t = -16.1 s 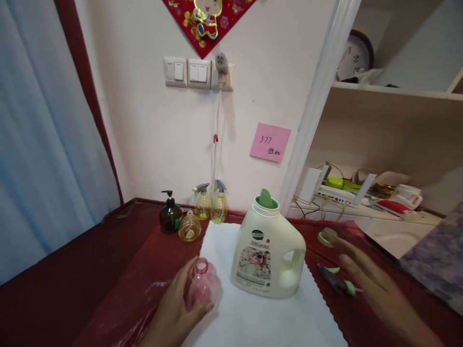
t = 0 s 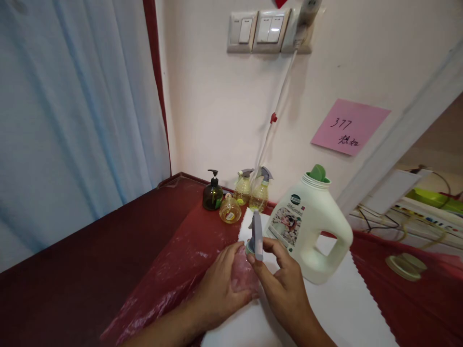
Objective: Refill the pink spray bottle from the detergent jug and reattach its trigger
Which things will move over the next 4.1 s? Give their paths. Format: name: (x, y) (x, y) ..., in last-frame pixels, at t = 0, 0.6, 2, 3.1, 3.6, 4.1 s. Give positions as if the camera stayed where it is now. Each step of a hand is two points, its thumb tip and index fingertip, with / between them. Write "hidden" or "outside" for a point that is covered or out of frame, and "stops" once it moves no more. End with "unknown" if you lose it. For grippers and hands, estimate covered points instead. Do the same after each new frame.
pink spray bottle: (244, 274) (241, 271) (257, 275) (261, 269) (266, 270) (266, 267)
grey spray trigger with dip tube: (256, 238) (260, 236) (272, 235) (274, 231) (281, 235) (279, 237)
left hand: (257, 288)/(248, 244) (254, 279)/(247, 244) (260, 246)/(250, 209) (269, 236)/(262, 231) (269, 238)/(262, 235) (266, 239)/(261, 232)
right hand: (253, 254)/(252, 242) (251, 258)/(249, 245) (248, 251)/(252, 244) (249, 244)/(249, 235) unknown

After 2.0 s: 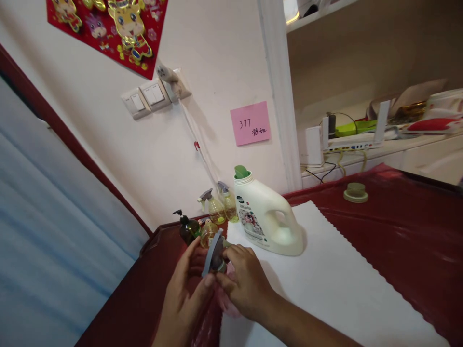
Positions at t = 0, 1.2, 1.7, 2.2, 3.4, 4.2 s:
pink spray bottle: (226, 294) (228, 286) (228, 285) stops
left hand: (210, 270)/(201, 239) (220, 254)/(220, 251) (219, 257)/(221, 255) (219, 258)/(220, 252) (218, 260)/(220, 251) (218, 262)/(219, 251)

